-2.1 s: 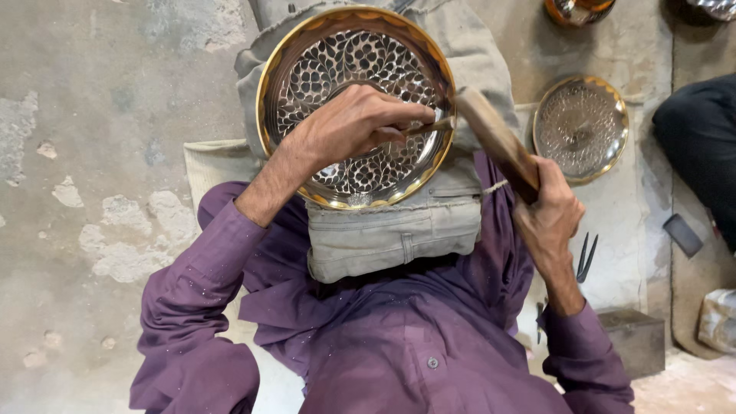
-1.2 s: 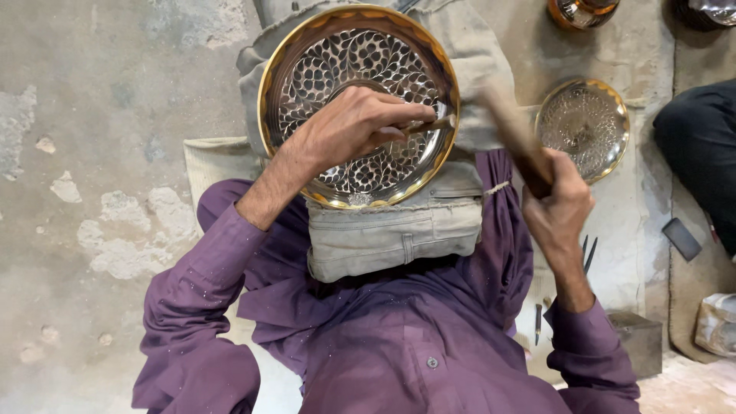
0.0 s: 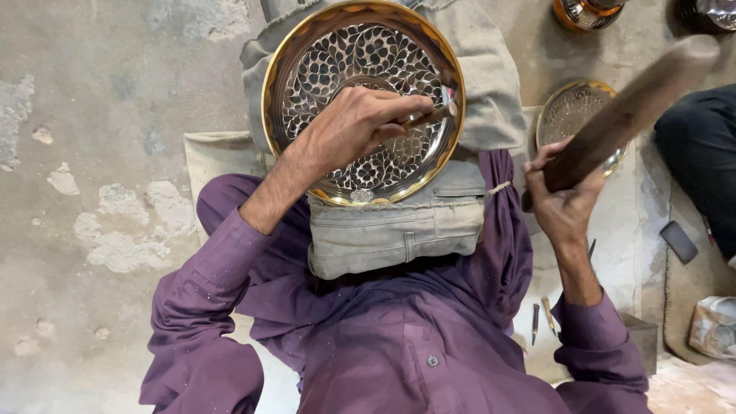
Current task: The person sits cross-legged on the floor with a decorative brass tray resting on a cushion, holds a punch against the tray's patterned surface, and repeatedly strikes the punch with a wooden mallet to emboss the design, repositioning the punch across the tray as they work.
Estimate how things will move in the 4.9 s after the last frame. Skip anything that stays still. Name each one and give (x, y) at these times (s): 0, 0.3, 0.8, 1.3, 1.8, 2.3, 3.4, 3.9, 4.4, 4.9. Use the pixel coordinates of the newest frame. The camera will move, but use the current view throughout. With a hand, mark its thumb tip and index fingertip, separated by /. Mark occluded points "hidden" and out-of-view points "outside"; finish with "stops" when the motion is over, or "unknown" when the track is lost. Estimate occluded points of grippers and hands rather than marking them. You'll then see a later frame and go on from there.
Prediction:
wooden mallet stick: (615, 121) (576, 130) (524, 132) (521, 138) (505, 139) (515, 132) (563, 126) (562, 148) (503, 144) (547, 161)
metal punch: (428, 118) (427, 120) (425, 116) (422, 114) (421, 115) (422, 123) (419, 89) (431, 125) stops
left hand: (406, 135)/(430, 103) (406, 137)/(433, 105) (406, 135)/(428, 102) (403, 133)/(427, 98) (402, 134)/(424, 101) (401, 136)/(429, 112) (405, 111)/(423, 70) (413, 134)/(444, 116) (410, 137)/(441, 120) (407, 130)/(440, 114)
right hand: (532, 163)/(551, 153) (539, 165)/(556, 150) (550, 166)/(553, 143) (555, 169)/(550, 144) (541, 172)/(538, 154) (534, 182)/(545, 138) (522, 202)/(564, 155) (499, 190)/(516, 176) (496, 175)/(516, 161) (504, 174)/(519, 163)

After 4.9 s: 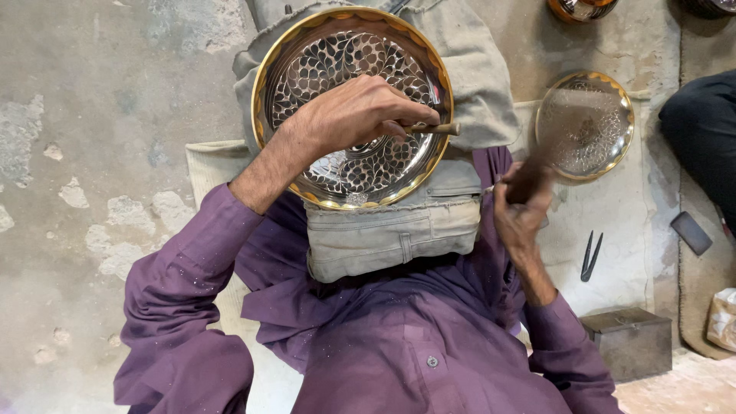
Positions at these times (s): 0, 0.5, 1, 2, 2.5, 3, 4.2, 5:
wooden mallet stick: (547, 155) (513, 154) (563, 146) (512, 149) (563, 147) (565, 150) (513, 143) (512, 141)
right hand: (505, 171)/(520, 158) (501, 185)/(511, 166) (507, 179)/(525, 170) (518, 186)/(528, 165) (514, 178)/(531, 170) (510, 178)/(520, 173) (528, 178)/(532, 161) (538, 174)/(540, 159)

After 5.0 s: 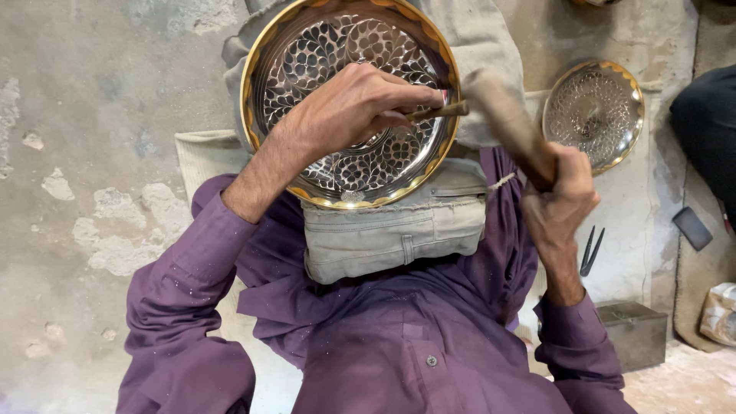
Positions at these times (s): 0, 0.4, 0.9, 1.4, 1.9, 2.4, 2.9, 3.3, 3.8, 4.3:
wooden mallet stick: (517, 132) (576, 137) (548, 121) (544, 132) (579, 133) (521, 123) (516, 114) (540, 108) (543, 99) (517, 111)
metal punch: (436, 113) (436, 107) (434, 106) (435, 102) (432, 104) (430, 104) (428, 99) stops
left hand: (411, 125)/(443, 98) (408, 124)/(439, 88) (407, 125)/(441, 88) (409, 124)/(439, 86) (410, 125)/(433, 91) (411, 124)/(437, 90) (406, 123)/(427, 83) (407, 120)/(427, 82) (405, 121)/(427, 84) (403, 120)/(422, 80)
right hand: (542, 167)/(545, 152) (519, 170)/(534, 156) (528, 167)/(551, 154) (526, 165)/(532, 149) (527, 162)/(534, 157) (554, 147)/(558, 129) (559, 152)/(560, 131) (554, 138)/(571, 120) (560, 150)/(571, 125) (560, 134)/(559, 119)

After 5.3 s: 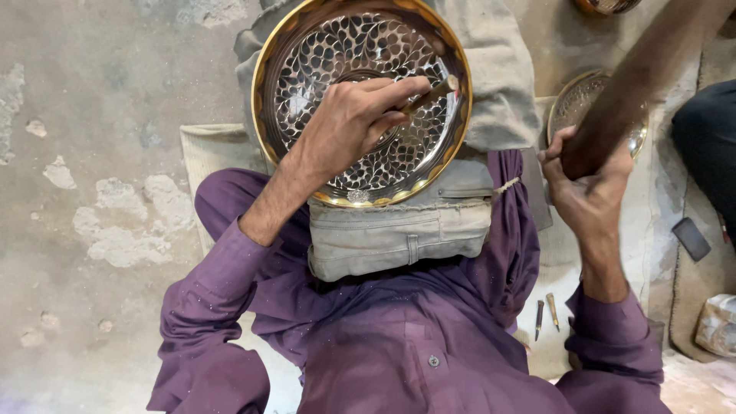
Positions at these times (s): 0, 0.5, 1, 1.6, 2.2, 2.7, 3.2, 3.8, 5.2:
wooden mallet stick: (633, 90) (609, 95) (539, 96) (540, 109) (517, 116) (618, 151) (574, 107) (541, 134) (611, 110)
metal punch: (428, 98) (425, 97) (428, 103) (425, 98) (417, 84) (434, 74) (442, 104) (443, 107) (442, 89)
left hand: (408, 120)/(426, 78) (406, 120)/(424, 79) (405, 121)/(431, 87) (405, 121)/(424, 81) (400, 101)/(418, 71) (419, 96)/(439, 59) (420, 114)/(452, 89) (419, 110)/(451, 94) (414, 108)/(447, 73)
right hand: (543, 151)/(562, 141) (548, 159)/(567, 138) (537, 159)/(571, 118) (547, 145)/(551, 118) (559, 165)/(557, 109) (498, 192)/(514, 180) (518, 170)/(554, 153) (521, 165)/(539, 153) (547, 153)/(605, 120)

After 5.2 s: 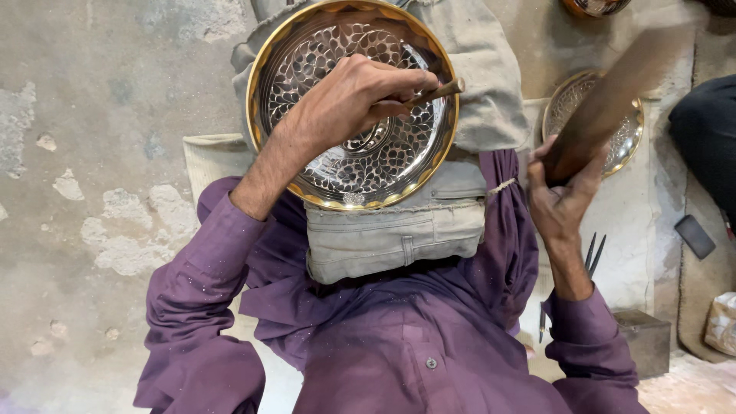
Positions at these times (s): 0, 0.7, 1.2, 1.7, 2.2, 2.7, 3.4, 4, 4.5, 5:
wooden mallet stick: (604, 109) (594, 97) (526, 109) (633, 84) (524, 109) (521, 110) (554, 87) (527, 127) (526, 71) (488, 51)
metal punch: (435, 94) (434, 93) (432, 85) (430, 83) (431, 85) (429, 82) (421, 85) (430, 103) (397, 76) (376, 78)
left hand: (409, 113)/(439, 79) (407, 115)/(436, 76) (410, 107)/(433, 65) (409, 110)/(428, 71) (407, 108)/(433, 67) (407, 106)/(429, 65) (402, 109)/(418, 76) (406, 122)/(436, 91) (394, 100)/(392, 69) (385, 102)/(371, 72)
right hand: (543, 154)/(598, 120) (550, 148)/(605, 110) (559, 155)/(565, 102) (550, 147)/(587, 103) (552, 143)/(567, 104) (547, 143)/(559, 98) (523, 170)/(576, 120) (537, 166)/(556, 118) (562, 96)/(559, 46) (548, 70)/(513, 14)

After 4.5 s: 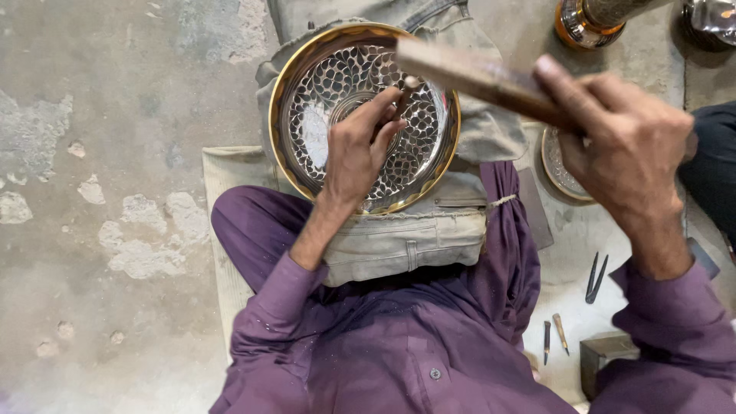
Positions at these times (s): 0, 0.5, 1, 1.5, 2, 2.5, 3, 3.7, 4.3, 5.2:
wooden mallet stick: (523, 94) (487, 72) (515, 101) (530, 138) (524, 141) (504, 135) (499, 96) (515, 137) (523, 121) (467, 85)
metal punch: (404, 98) (384, 99) (402, 99) (405, 123) (415, 133) (408, 131) (389, 119) (409, 110) (419, 118) (376, 118)
left hand: (400, 120)/(399, 91) (392, 121)/(379, 93) (401, 118)/(402, 89) (391, 145)/(402, 114) (398, 152)/(418, 125) (399, 149)/(408, 119) (393, 141)/(386, 113) (399, 131)/(404, 97) (404, 140)/(415, 108) (388, 134)/(373, 107)
right hand: (558, 118)/(553, 72) (542, 91)/(509, 40) (549, 125)/(533, 83) (556, 189)/(565, 134) (555, 189)/(559, 135) (541, 157)/(540, 119) (545, 127)/(533, 74) (552, 177)/(546, 128) (561, 143)/(557, 97) (529, 103)/(493, 59)

